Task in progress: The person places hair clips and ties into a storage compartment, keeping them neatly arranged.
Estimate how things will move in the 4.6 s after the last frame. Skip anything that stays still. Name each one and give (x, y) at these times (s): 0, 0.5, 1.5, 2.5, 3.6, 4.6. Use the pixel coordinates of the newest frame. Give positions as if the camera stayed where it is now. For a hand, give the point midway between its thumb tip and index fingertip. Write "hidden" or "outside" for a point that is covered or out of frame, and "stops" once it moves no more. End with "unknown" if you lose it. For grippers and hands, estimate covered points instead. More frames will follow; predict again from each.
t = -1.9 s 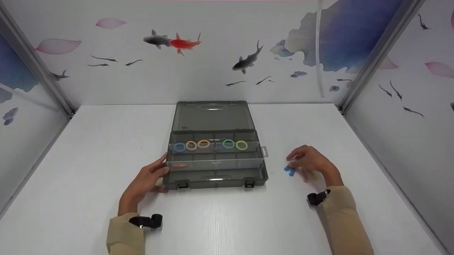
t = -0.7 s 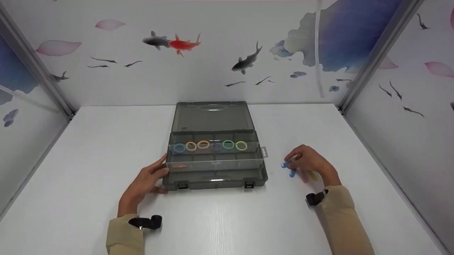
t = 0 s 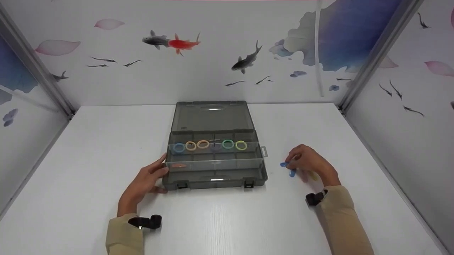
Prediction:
blue hair clip: (284, 164) (282, 156) (254, 136) (212, 151) (190, 157) (192, 166)
right hand: (290, 166) (288, 158) (260, 139) (219, 153) (196, 158) (199, 153)

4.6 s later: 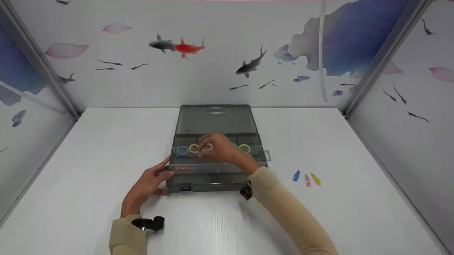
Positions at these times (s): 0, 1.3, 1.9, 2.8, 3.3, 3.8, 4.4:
blue hair clip: (297, 176) (297, 176) (297, 176) (296, 176) (293, 176) (290, 172) (280, 155)
right hand: (203, 155) (279, 151) (294, 159) (299, 176) (297, 175) (294, 172) (284, 157)

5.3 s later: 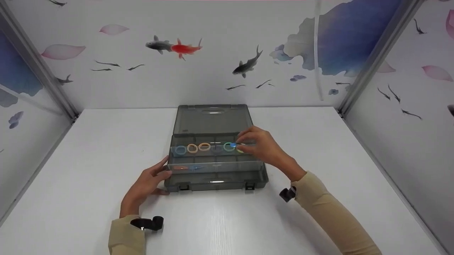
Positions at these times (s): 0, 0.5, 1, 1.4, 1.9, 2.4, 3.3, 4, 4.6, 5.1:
blue hair clip: (233, 145) (214, 148) (208, 157) (207, 158) (207, 159) (208, 167) stops
right hand: (240, 147) (221, 150) (214, 159) (213, 160) (213, 160) (214, 161) (242, 156) (287, 159) (310, 168) (315, 176)

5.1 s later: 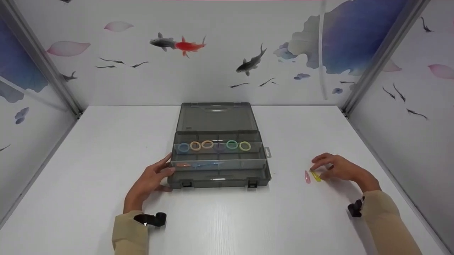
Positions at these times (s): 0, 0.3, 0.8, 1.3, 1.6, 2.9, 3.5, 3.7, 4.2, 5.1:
yellow hair clip: (316, 176) (315, 177) (314, 178) (315, 180) (314, 181) (315, 176) (301, 155) (294, 151) (263, 142) (229, 151)
right hand: (318, 175) (317, 176) (318, 178) (319, 180) (319, 181) (319, 175) (306, 157) (299, 153) (269, 145) (235, 152)

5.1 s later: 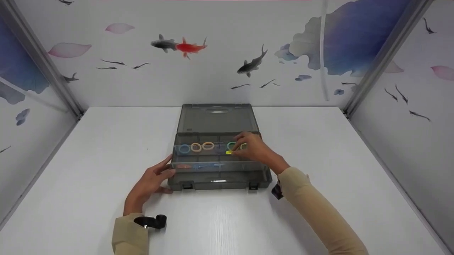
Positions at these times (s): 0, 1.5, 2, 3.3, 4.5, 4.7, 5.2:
yellow hair clip: (230, 152) (229, 165) stops
pink hair clip: (308, 176) (308, 176) (308, 176) (308, 182) (302, 178) (297, 174) (284, 159)
right hand: (236, 154) (248, 157) (272, 162) (308, 181) (304, 179) (301, 175) (287, 160)

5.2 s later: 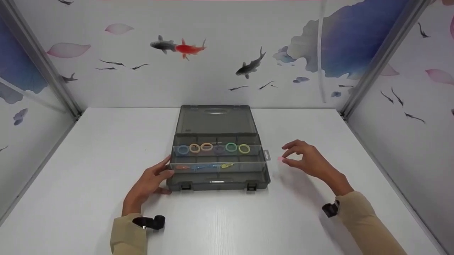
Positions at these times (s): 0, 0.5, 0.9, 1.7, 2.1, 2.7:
pink hair clip: (282, 159) (261, 149) (245, 149) (239, 156) (238, 160) (239, 161)
right hand: (285, 161) (265, 152) (250, 152) (242, 158) stops

